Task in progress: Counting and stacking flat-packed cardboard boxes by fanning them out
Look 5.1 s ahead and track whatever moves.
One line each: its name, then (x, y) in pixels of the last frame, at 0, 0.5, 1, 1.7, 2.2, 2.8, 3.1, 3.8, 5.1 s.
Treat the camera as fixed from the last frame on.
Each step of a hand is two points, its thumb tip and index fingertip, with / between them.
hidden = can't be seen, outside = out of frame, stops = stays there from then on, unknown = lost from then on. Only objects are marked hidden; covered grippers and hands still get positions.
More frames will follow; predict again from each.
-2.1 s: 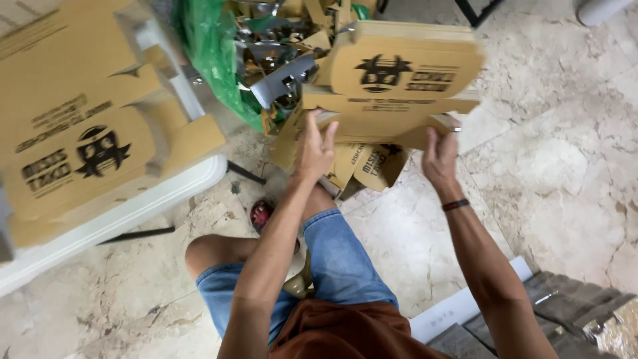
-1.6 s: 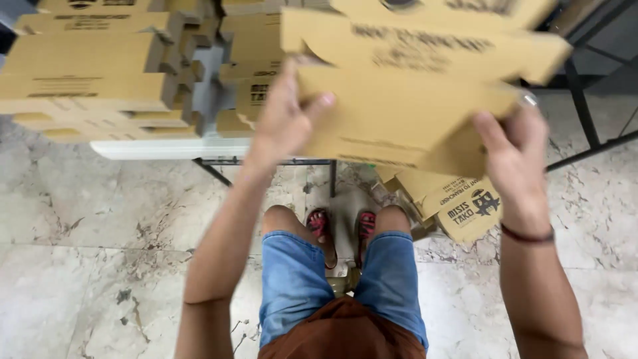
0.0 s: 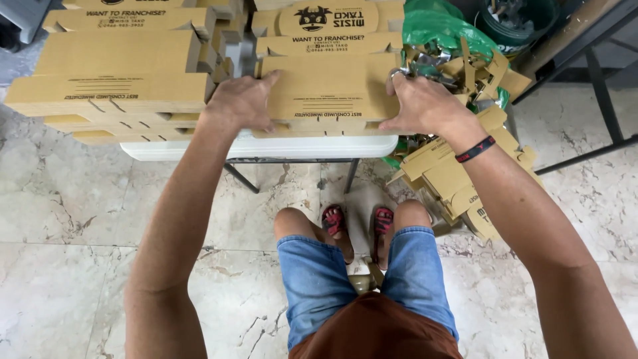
stack of flat printed cardboard boxes: (464, 182) (464, 182) (464, 182) (483, 169) (489, 168) (486, 172) (484, 173) (504, 167) (540, 177)
left hand: (271, 137)/(276, 76) (279, 134)/(279, 70) (324, 135)/(316, 70) (412, 178)/(420, 148) (468, 146)/(442, 128) (450, 164)/(434, 147) (448, 164)/(432, 148) (460, 157)/(440, 137) (496, 173)/(485, 134)
right hand: (380, 136)/(393, 102) (380, 133)/(390, 96) (418, 106)/(444, 63) (511, 214)/(527, 218) (520, 212)/(527, 222) (516, 208)/(529, 220) (520, 207)/(529, 220) (535, 176)/(533, 175) (588, 175)/(608, 158)

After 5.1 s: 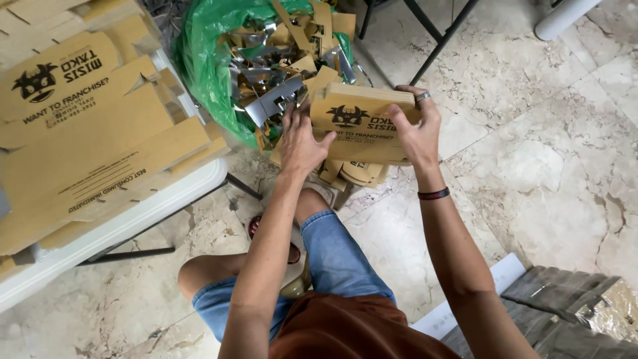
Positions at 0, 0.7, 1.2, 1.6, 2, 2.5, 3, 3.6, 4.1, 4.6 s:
stack of flat printed cardboard boxes: (364, 127) (363, 134) (356, 167) (302, 229) (272, 287) (246, 305) (229, 346) (224, 351) (246, 341) (243, 355)
left hand: (335, 137)/(308, 105) (318, 141)/(307, 123) (251, 225)/(301, 182) (269, 244)/(269, 271) (224, 297)/(221, 291) (195, 327)/(194, 306) (145, 342)/(113, 335) (180, 298)/(200, 302) (174, 323)/(191, 344) (147, 356)/outside
right hand: (391, 110)/(399, 86) (352, 128)/(377, 118) (388, 154)/(461, 111) (326, 212)/(362, 220) (309, 220)/(305, 174) (237, 244)/(273, 239) (228, 313)/(262, 287) (217, 341)/(251, 304) (260, 289)/(249, 269) (306, 326)/(299, 322)

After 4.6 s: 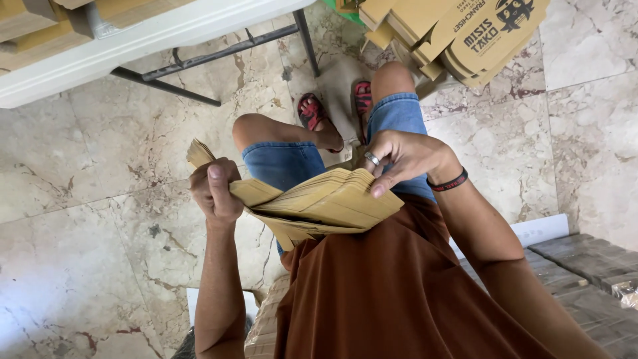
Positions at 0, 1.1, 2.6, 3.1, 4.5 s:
left hand: (213, 168)/(237, 195) (210, 180)/(228, 205) stops
right hand: (376, 193)/(366, 189) (357, 181)/(325, 154) (362, 209)/(338, 184) stops

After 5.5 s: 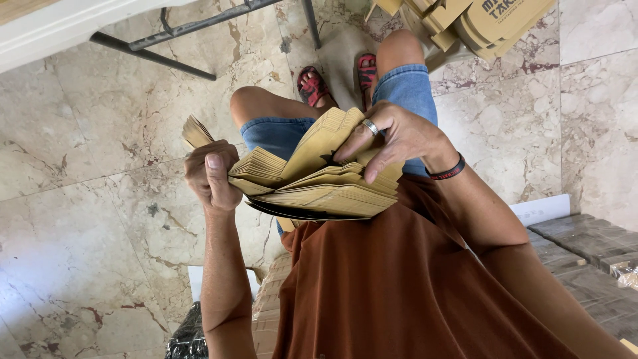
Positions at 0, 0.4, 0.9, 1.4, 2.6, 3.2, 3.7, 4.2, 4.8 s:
stack of flat printed cardboard boxes: (299, 179) (297, 177) (295, 180) (294, 180) (294, 178) (292, 179) (292, 180) (292, 179) (288, 165)
left hand: (211, 157)/(228, 182) (210, 153)/(232, 181) (208, 157)/(231, 182) (208, 164)/(228, 188) (212, 158)/(223, 186) (213, 158)/(219, 186) (212, 159)/(220, 186) (214, 160)/(221, 188) (213, 117)/(218, 160)
right hand: (368, 183)/(344, 156) (362, 160)/(345, 154) (354, 200)/(332, 162) (359, 200)/(336, 164) (354, 199)/(322, 156) (340, 147)/(314, 154) (343, 205)/(314, 158) (348, 201)/(316, 159) (343, 123)/(313, 126)

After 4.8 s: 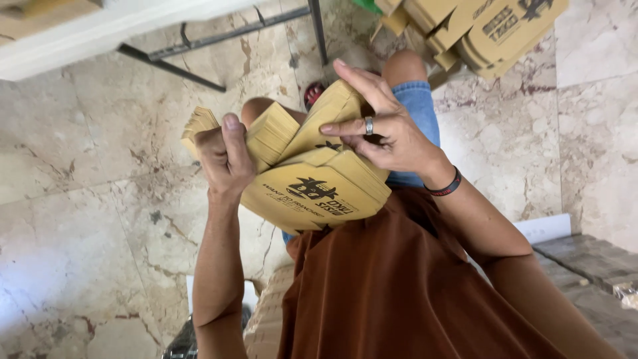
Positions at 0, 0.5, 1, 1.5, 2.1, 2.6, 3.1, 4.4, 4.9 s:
stack of flat printed cardboard boxes: (299, 168) (326, 154) (323, 153) (321, 160) (313, 165) (311, 172) stops
left hand: (232, 119)/(233, 161) (260, 70)/(270, 112) (237, 107)/(235, 148) (229, 122)/(234, 159) (220, 147)/(239, 178) (219, 155)/(239, 182) (224, 144)/(239, 176) (226, 152)/(243, 181) (229, 146)/(243, 178)
right hand: (352, 130)/(324, 130) (376, 117)/(361, 100) (357, 160)/(332, 113) (358, 177)/(328, 128) (357, 206)/(325, 152) (357, 213)/(325, 160) (358, 200)/(318, 159) (338, 168)/(327, 151) (344, 229)/(317, 163)

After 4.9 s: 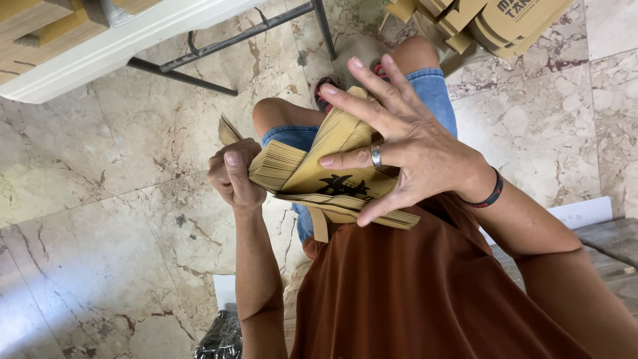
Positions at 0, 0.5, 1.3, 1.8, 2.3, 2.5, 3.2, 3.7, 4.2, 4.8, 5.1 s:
stack of flat printed cardboard boxes: (317, 177) (317, 179) (322, 174) (345, 130) (339, 140) (312, 169) (342, 162) (287, 153) (238, 103) (381, 101) (385, 100)
thin bunch of flat cardboard boxes: hidden hidden hidden hidden (348, 207) (456, 100) outside outside stops
left hand: (231, 153)/(250, 183) (232, 159)/(252, 186) (237, 149)/(249, 180) (288, 103)/(304, 105) (308, 125)/(301, 74) (311, 125)/(305, 95) (316, 152)/(305, 140) (229, 168)/(215, 136) (207, 168)/(159, 148) (333, 146)/(321, 133) (328, 152)/(314, 139)
right hand: (352, 230)/(319, 166) (362, 220)/(322, 167) (344, 173)/(329, 147) (376, 164)/(385, 161) (453, 204)/(419, 194) (586, 117)/(612, 98) outside (399, 132)/(373, 134) (334, 90)/(339, 42) (443, 114)/(447, 99) unknown

